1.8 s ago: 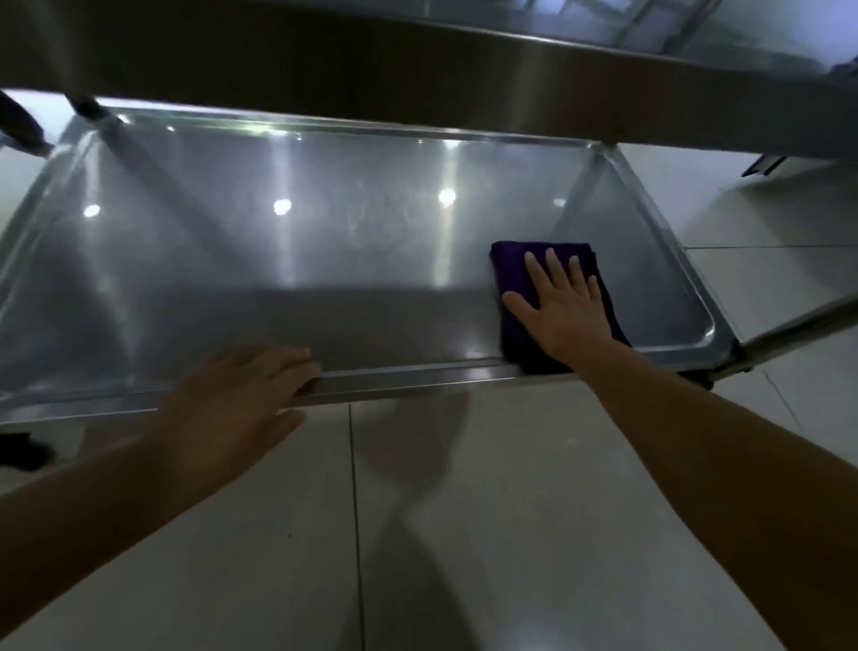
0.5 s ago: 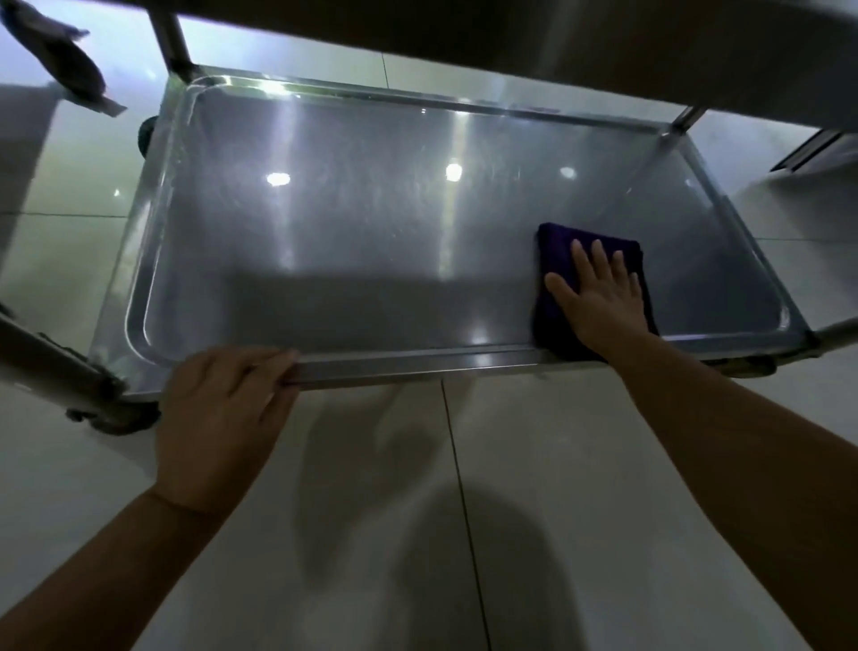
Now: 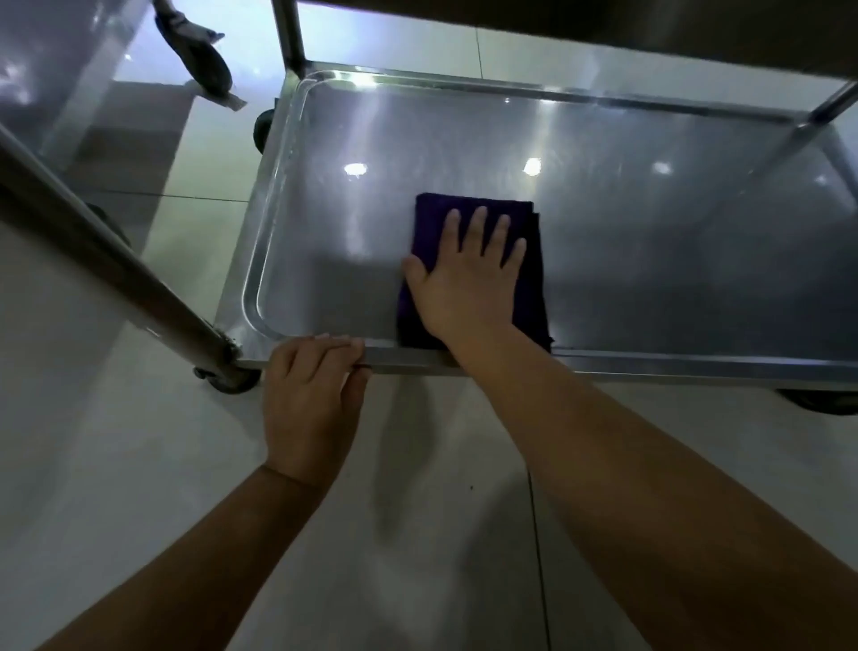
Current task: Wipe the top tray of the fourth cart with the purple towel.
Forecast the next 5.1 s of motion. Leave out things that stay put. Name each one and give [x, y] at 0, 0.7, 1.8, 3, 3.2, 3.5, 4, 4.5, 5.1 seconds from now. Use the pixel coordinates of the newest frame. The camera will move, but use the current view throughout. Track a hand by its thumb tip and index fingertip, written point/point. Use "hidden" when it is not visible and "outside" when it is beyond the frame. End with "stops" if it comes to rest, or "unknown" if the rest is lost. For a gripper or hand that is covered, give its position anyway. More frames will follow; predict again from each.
purple towel: [476, 273] [640, 282] [334, 310] [349, 315] [423, 293] [562, 234] [462, 315] [725, 279] [728, 317]
left hand: [361, 358]/[352, 341] [288, 368]/[295, 346] [266, 400]/[272, 366] [287, 394]/[293, 369] [300, 388]/[306, 353] [309, 394]/[310, 354] [415, 415]/[428, 384] [457, 410]/[475, 367] [636, 408]/[635, 352]
right hand: [413, 254]/[461, 211] [591, 269]/[628, 228] [297, 338]/[262, 287] [323, 349]/[281, 303] [402, 319]/[369, 272] [530, 233]/[525, 190] [431, 338]/[405, 287] [692, 271]/[702, 229] [695, 334]/[685, 286]

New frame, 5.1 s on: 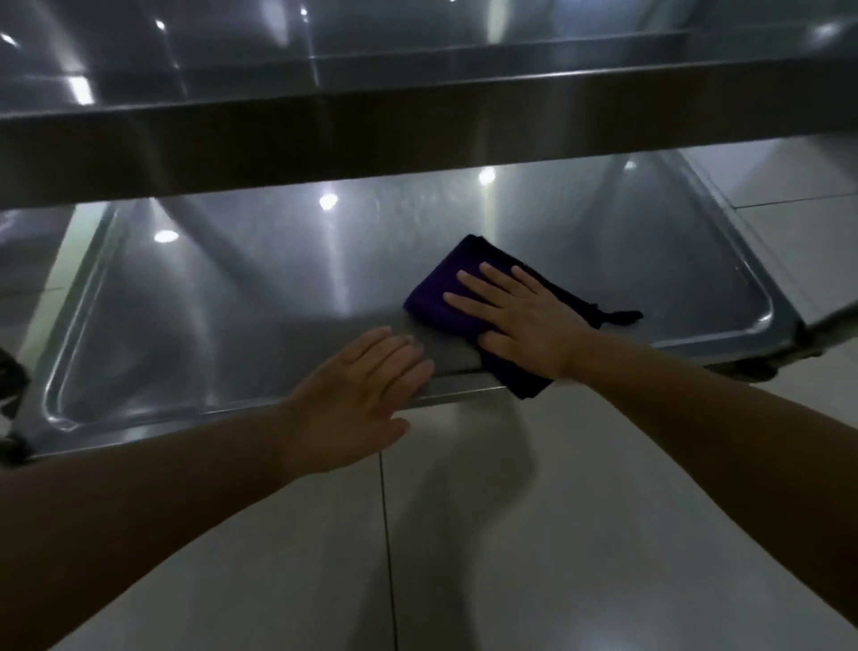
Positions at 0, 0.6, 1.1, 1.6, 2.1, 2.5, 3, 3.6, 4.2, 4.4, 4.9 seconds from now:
purple towel: [499, 309] [597, 270] [606, 295] [591, 278] [681, 231] [725, 311] [708, 320] [515, 338] [668, 322] [548, 334] [300, 367]
left hand: [405, 413]/[409, 359] [450, 386]/[437, 328] [455, 386]/[425, 331] [461, 379]/[439, 329] [459, 373]/[441, 322] [461, 376]/[439, 328] [459, 373]/[437, 326] [454, 369]/[411, 320] [442, 380]/[418, 315] [434, 387]/[411, 332] [111, 474]/[141, 457]
right hand: [476, 330]/[451, 288] [554, 258]/[568, 219] [575, 318]/[560, 267] [549, 282]/[554, 237] [635, 228]/[645, 191] [685, 310]/[698, 268] [666, 378]/[678, 293] [493, 386]/[491, 310] [619, 372]/[639, 285] [511, 386]/[520, 300] [280, 404]/[244, 338]

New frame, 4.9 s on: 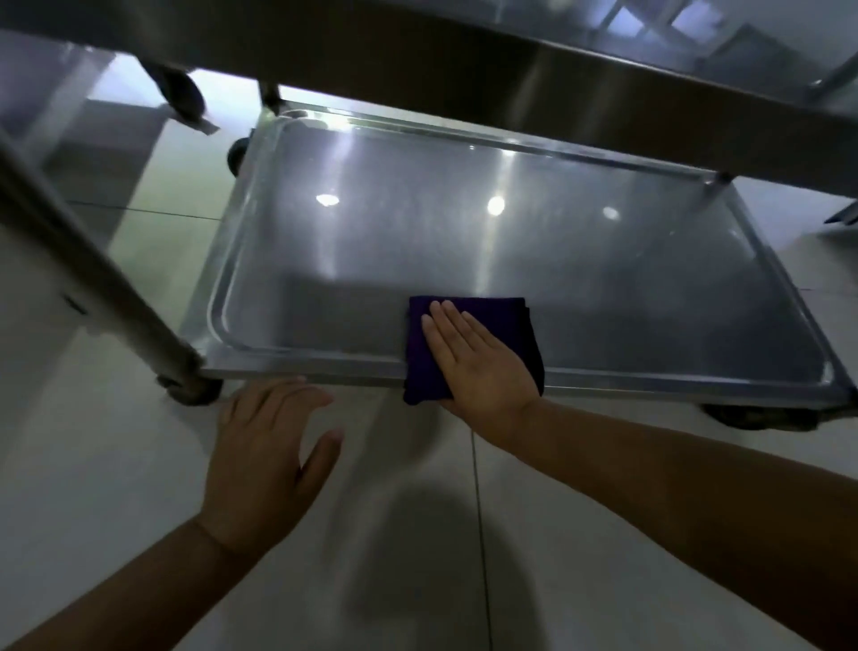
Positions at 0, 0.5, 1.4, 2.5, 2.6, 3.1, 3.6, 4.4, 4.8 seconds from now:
purple towel: [471, 348] [279, 333] [671, 364] outside outside hidden hidden hidden hidden
left hand: [345, 414]/[324, 403] [235, 456]/[237, 441] [596, 415]/[593, 390] outside unknown
right hand: [430, 378]/[432, 310] [250, 367]/[213, 288] [649, 405]/[656, 339] outside unknown

